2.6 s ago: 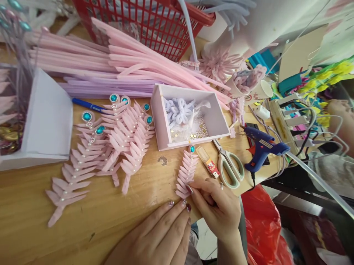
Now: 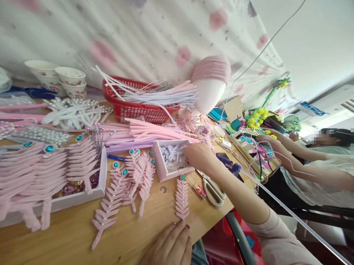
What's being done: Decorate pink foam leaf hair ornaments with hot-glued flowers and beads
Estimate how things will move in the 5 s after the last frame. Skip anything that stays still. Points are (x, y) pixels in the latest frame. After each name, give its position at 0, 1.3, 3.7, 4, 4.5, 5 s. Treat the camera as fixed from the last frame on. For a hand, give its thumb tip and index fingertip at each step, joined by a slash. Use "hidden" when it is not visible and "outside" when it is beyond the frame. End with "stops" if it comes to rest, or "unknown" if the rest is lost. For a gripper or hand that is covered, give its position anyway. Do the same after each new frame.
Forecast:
blue hot glue gun: (233, 167) (233, 167) (238, 191) (233, 217) (223, 231) (223, 231)
left hand: (184, 246)/(190, 241) (185, 251)/(191, 238) (184, 250)/(192, 238) (186, 258)/(194, 244) (185, 251)/(191, 240) (185, 253)/(191, 242)

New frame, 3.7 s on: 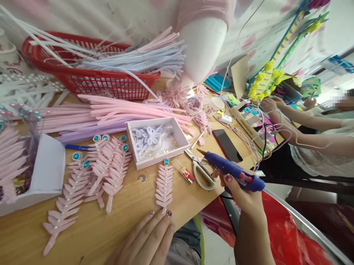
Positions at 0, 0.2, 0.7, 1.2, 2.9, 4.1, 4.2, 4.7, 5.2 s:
blue hot glue gun: (233, 172) (217, 205) (204, 216) (204, 215) (226, 145) stops
left hand: (156, 246)/(172, 228) (156, 257)/(173, 235) (157, 248)/(171, 231) (157, 250)/(170, 233) unknown
right hand: (223, 172)/(218, 178) (212, 220)/(206, 209) (195, 229)/(206, 220) (194, 229)/(204, 219) (225, 150)/(229, 163) (172, 136)/(171, 141) (174, 147)/(172, 151) (173, 199)/(169, 203) (173, 201)/(166, 204)

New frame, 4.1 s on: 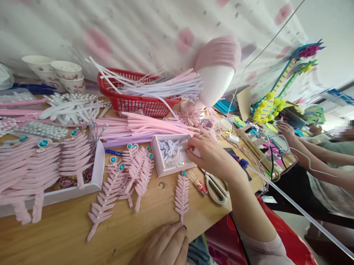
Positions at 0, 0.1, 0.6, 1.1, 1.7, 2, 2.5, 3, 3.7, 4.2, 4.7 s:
left hand: (178, 252)/(187, 241) (177, 253)/(187, 242) (178, 250)/(188, 240) (179, 248)/(187, 240) (177, 248)/(187, 239) (179, 248)/(187, 240) (178, 248)/(187, 238) (180, 252)/(190, 242) (266, 259)/(280, 259) (269, 264)/outside unknown
right hand: (190, 151)/(189, 154) (194, 160)/(193, 163) (190, 208)/(188, 210) (189, 210)/(184, 211) (192, 211)/(182, 210) (192, 211)/(182, 210) (200, 205)/(194, 205) (207, 208)/(209, 213) (273, 254)/(245, 243) outside outside

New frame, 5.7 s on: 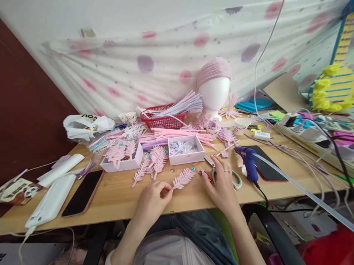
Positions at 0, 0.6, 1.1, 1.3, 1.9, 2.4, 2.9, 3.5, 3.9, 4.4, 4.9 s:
pink leaf ornament with teal gem: (183, 178) (148, 165) stops
pink leaf ornament with teal gem: (113, 153) (113, 153) (113, 153) (113, 153) (113, 153) (112, 151) (104, 155) (174, 179) (178, 180) (180, 170) (182, 171)
left hand: (174, 188)/(169, 190) (140, 177)/(135, 174) (114, 158)/(107, 155) (113, 156)/(106, 155) (118, 159)/(115, 160) (118, 157)/(117, 158) (107, 155)/(105, 154) (168, 190)/(164, 195) (172, 191)/(174, 194) (181, 198)/(186, 178) (177, 191)/(186, 170)
right hand: (204, 171)/(209, 155) (205, 170)/(205, 162) (204, 171)/(204, 166) (204, 172)/(204, 167) (203, 172)/(203, 168) (203, 172)/(202, 169) (203, 172)/(202, 170) (203, 172)/(201, 171) (206, 172)/(204, 173) (186, 189)/(182, 171) (181, 203)/(184, 173)

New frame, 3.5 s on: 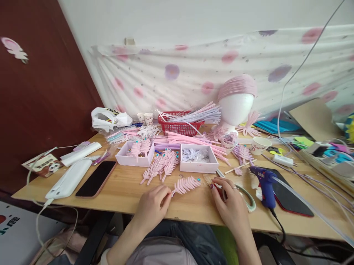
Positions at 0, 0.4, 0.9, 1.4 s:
pink leaf ornament with teal gem: (186, 185) (190, 188) (192, 178) (192, 179)
left hand: (175, 196)/(170, 199) (180, 198)/(181, 201) (187, 207)/(195, 187) (184, 199)/(197, 179)
right hand: (214, 186)/(211, 184) (218, 186)/(215, 186) (194, 199)/(192, 179) (186, 212)/(193, 182)

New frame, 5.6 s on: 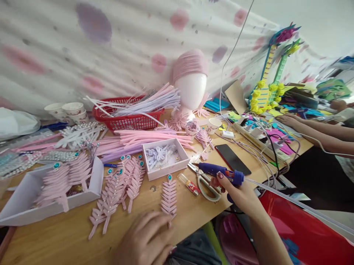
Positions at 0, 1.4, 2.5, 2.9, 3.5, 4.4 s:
blue hot glue gun: (221, 174) (196, 189) (195, 191) (196, 192) (196, 193) (198, 196)
right hand: (214, 172)/(211, 185) (186, 190)/(199, 198) (185, 193)/(197, 200) (186, 194)/(199, 202) (185, 197)/(197, 203) (186, 201)/(200, 204)

